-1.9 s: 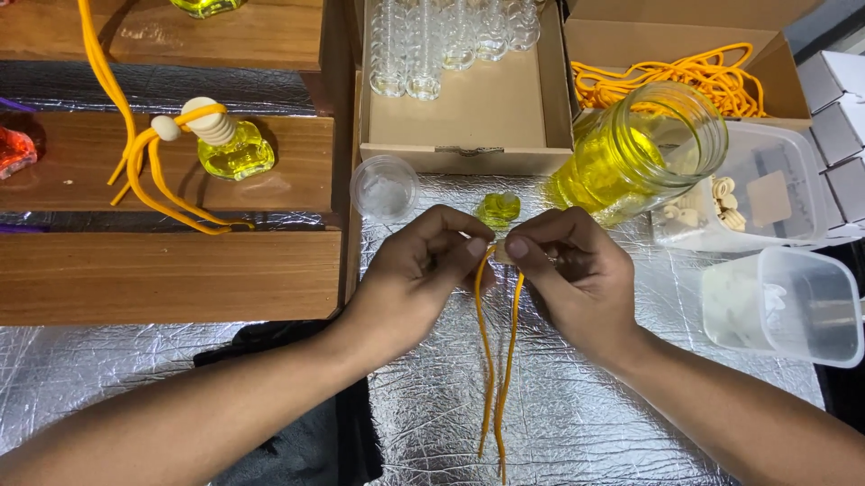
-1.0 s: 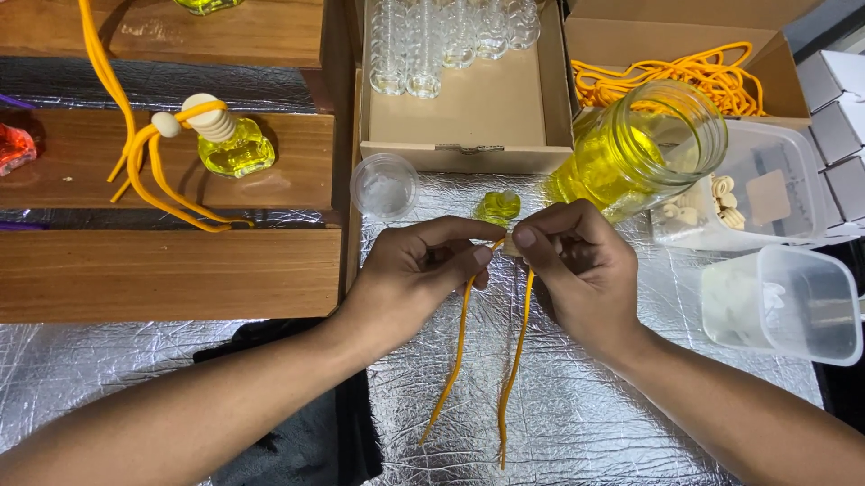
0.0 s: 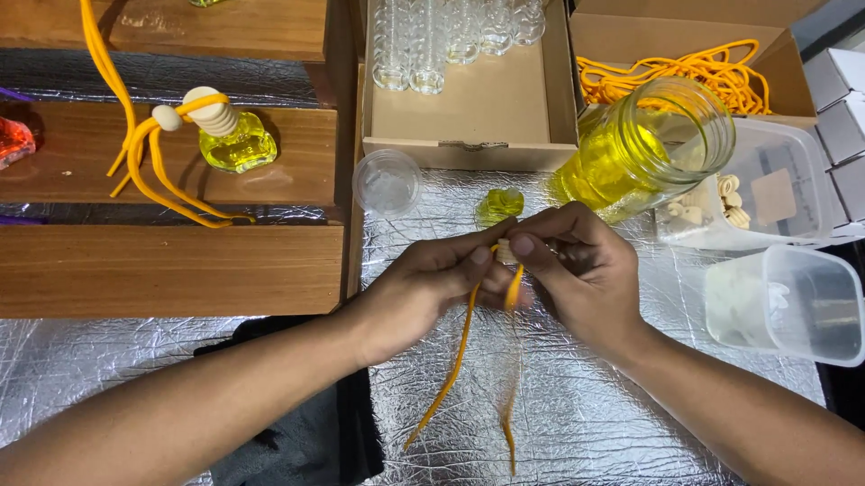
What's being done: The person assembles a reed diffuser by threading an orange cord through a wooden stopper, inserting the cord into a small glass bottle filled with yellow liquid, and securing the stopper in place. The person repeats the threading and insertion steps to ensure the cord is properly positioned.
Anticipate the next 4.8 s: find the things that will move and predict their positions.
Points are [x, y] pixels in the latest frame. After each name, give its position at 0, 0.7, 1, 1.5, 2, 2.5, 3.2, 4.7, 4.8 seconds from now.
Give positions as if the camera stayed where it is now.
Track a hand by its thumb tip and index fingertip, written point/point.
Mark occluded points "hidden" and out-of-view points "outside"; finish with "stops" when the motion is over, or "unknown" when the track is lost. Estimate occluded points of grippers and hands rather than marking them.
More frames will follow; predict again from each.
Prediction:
orange cord: [515, 286] [512, 290] [519, 305] [521, 307] [521, 307] [522, 308] [523, 309] [519, 293] [522, 290]
left hand: [489, 263]/[523, 224] [506, 301]/[527, 323] [518, 316]/[532, 340] [521, 319]/[523, 346] [522, 320]/[514, 348] [524, 321]/[514, 348] [522, 321]/[512, 347] [496, 248]/[500, 235] [487, 249]/[488, 229]
right hand: [517, 244]/[525, 236] [532, 228]/[533, 228] [525, 232]/[527, 229] [504, 244]/[507, 243] [500, 246]/[505, 247] [501, 247]/[503, 247] [499, 249]/[501, 250] [513, 244]/[515, 220] [530, 238]/[531, 217]

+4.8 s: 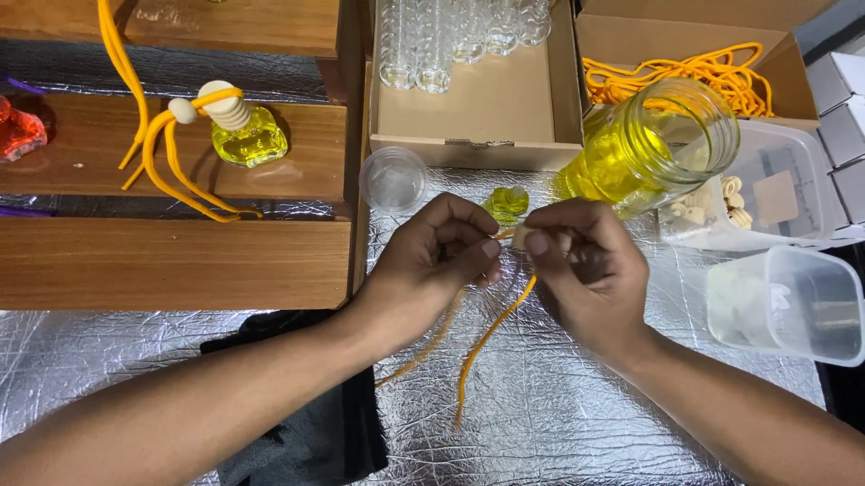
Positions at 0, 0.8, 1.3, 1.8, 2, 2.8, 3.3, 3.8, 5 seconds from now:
round wooden stopper: [520, 239] [515, 230] [509, 272] [522, 248] [520, 246] [524, 235] [527, 235] [530, 228] [529, 227]
orange cord: [527, 289] [517, 287] [517, 325] [506, 307] [520, 302] [524, 296] stops
small glass bottle of yellow liquid: [507, 205] [497, 215] [491, 250] [508, 268] [504, 265] [499, 252] stops
left hand: [493, 248]/[494, 228] [491, 256]/[499, 200] [485, 261]/[506, 234] [511, 271]/[514, 248] [503, 266]/[516, 248] [500, 271]/[507, 239] [491, 266]/[509, 253] [508, 278]/[510, 231] [496, 276]/[499, 243]
right hand: [536, 238]/[537, 217] [519, 230]/[512, 197] [511, 267]/[501, 247] [527, 255]/[525, 228] [524, 250]/[521, 229] [518, 245]/[528, 217] [516, 243]/[533, 220] [520, 238]/[537, 215] [519, 236]/[536, 213]

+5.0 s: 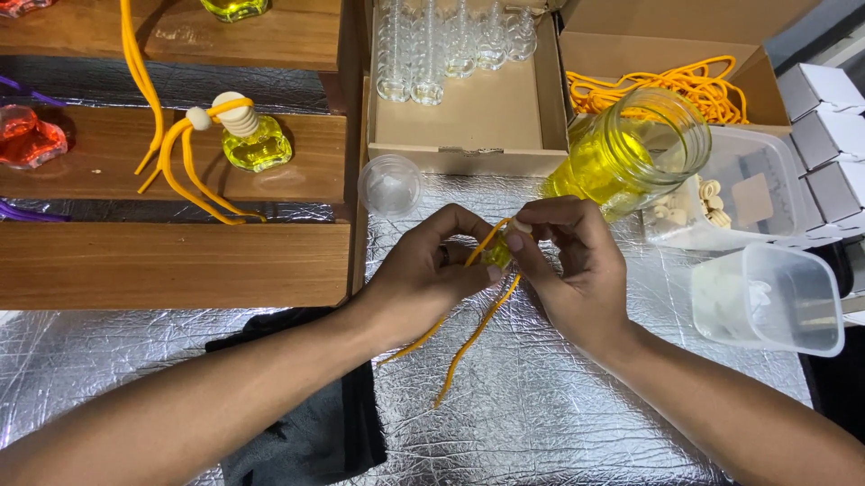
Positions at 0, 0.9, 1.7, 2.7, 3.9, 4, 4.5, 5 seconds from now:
orange cord: [511, 289] [508, 297] [510, 294] [509, 299] [500, 306] [505, 299] stops
left hand: [489, 275]/[492, 244] [502, 280]/[493, 244] [501, 276]/[497, 231] [494, 279]/[500, 242] [508, 286]/[492, 236] [505, 275]/[498, 233] [507, 283]/[500, 241] [498, 268]/[510, 239]
right hand: [510, 235]/[525, 213] [504, 245]/[514, 224] [507, 240]/[520, 219] [504, 247]/[515, 227] [504, 243]/[513, 224] [504, 242]/[514, 225] [501, 247]/[511, 228] [504, 244]/[505, 210]

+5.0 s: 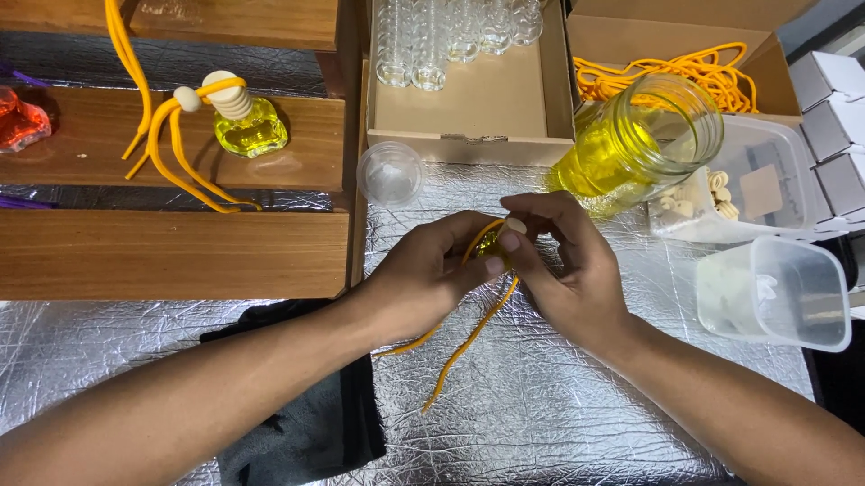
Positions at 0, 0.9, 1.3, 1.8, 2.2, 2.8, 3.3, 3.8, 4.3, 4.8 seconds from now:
round wooden stopper: [515, 227] [518, 229] [517, 241] [520, 230] [521, 237] [517, 246] [505, 256] [503, 253] [512, 251] [516, 252]
orange cord: [510, 292] [509, 292] [507, 296] [498, 292] [506, 299] [497, 313] [493, 316] [492, 309] [489, 316] [481, 322]
small glass bottle of yellow liquid: [489, 244] [493, 245] [489, 258] [498, 256] [492, 257] [492, 267] [483, 267] [482, 261] [485, 266] [487, 268]
left hand: [503, 260]/[515, 230] [499, 263]/[504, 227] [502, 268]/[498, 248] [503, 275]/[509, 234] [504, 274]/[520, 243] [516, 292]/[504, 247] [506, 286]/[495, 257] [505, 283]/[502, 256] [508, 282]/[506, 263] [507, 277]/[511, 261]
right hand: [509, 235]/[510, 200] [502, 239]/[515, 225] [502, 248]/[519, 233] [508, 237]/[512, 221] [508, 245]/[516, 230] [503, 255]/[518, 242] [493, 267]/[507, 249] [490, 266]/[504, 249] [499, 261]/[510, 242] [498, 262]/[517, 246]

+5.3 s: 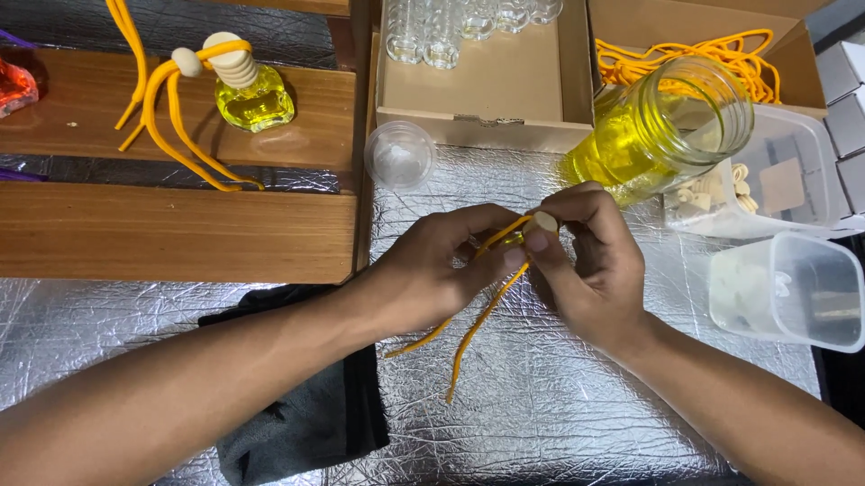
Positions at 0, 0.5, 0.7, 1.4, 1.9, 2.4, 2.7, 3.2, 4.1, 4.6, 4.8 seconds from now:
round wooden stopper: [543, 223] [540, 236] [540, 239] [542, 238] [539, 235] [536, 236] [537, 232] [533, 237] [534, 246] stops
orange cord: [515, 277] [511, 287] [509, 288] [506, 290] [508, 290] [508, 291] [509, 290] [508, 292] [492, 317] stops
small glass bottle of yellow liquid: [511, 242] [508, 250] [506, 251] [505, 253] [505, 252] [503, 252] [503, 249] [502, 253] [501, 263] stops
left hand: [513, 253]/[531, 232] [519, 263]/[530, 230] [518, 264]/[525, 228] [520, 264]/[522, 230] [517, 265]/[520, 236] [517, 263]/[517, 232] [523, 261]/[525, 225] [518, 262]/[521, 233] [528, 286]/[510, 244] stops
right hand: [536, 230]/[537, 215] [519, 246]/[540, 226] [515, 248]/[538, 229] [516, 247]/[537, 230] [518, 240]/[534, 227] [515, 246]/[530, 228] [520, 240]/[533, 225] [514, 243]/[526, 225] [517, 252]/[518, 237] stops

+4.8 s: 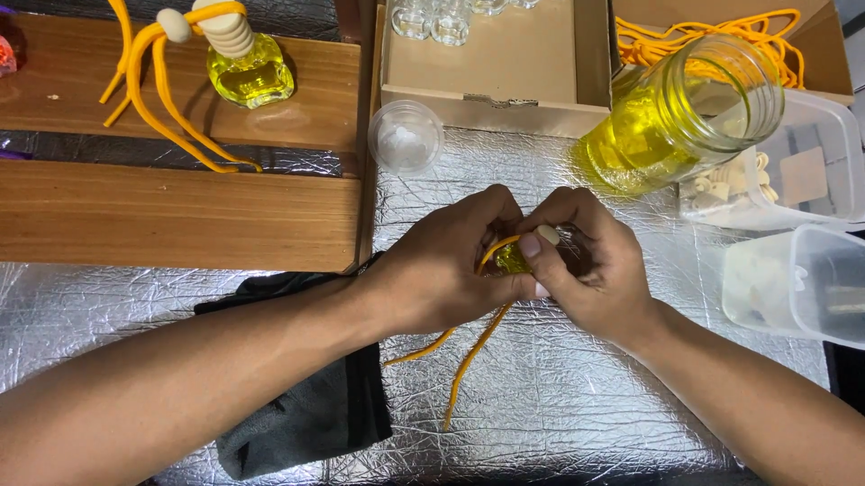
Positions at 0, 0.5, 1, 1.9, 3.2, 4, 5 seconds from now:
round wooden stopper: [546, 236] [547, 236] [543, 240] [530, 222] hidden hidden hidden
orange cord: [503, 312] [503, 311] [522, 307] [539, 297] [548, 293] [535, 281] [520, 256]
small glass bottle of yellow liquid: [510, 257] [511, 256] [504, 245] [499, 237] hidden [492, 239] [479, 231]
left hand: [546, 276]/[521, 235] [542, 281]/[519, 237] [544, 288]/[513, 235] [521, 244]/[535, 203] [505, 241]/[545, 222] [533, 243]/[545, 219] [521, 221]/[535, 189]
right hand: [529, 242]/[527, 229] [529, 240]/[525, 230] [528, 259]/[530, 226] [528, 235]/[539, 211] [555, 234]/[574, 222] [556, 235]/[563, 224] [542, 241]/[557, 212]

